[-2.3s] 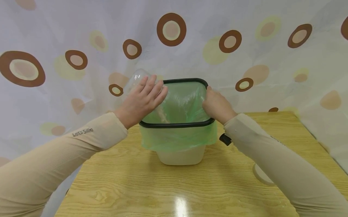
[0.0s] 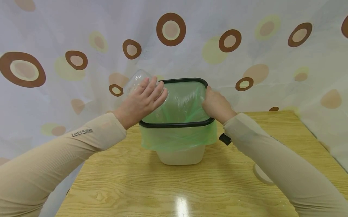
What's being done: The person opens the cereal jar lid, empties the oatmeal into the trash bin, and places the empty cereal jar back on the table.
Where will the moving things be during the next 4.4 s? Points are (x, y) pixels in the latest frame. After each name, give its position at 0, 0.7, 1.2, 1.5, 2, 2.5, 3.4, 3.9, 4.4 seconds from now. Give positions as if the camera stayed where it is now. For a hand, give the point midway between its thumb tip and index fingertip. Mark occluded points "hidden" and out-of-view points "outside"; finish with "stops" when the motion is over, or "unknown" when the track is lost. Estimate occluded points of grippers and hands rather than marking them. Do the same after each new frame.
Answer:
left hand: (162, 94) (162, 94) (161, 95) (162, 95) (162, 95) (163, 94) (165, 92) (167, 88) unknown

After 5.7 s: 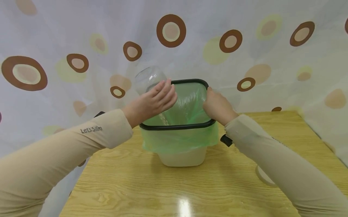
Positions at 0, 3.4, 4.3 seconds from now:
clear plastic cereal jar: (154, 88) hidden (140, 82)

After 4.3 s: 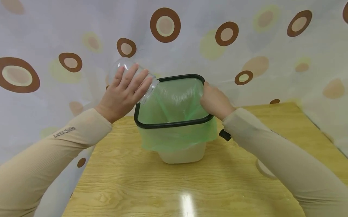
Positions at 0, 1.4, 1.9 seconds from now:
left hand: (149, 81) (157, 79) unknown

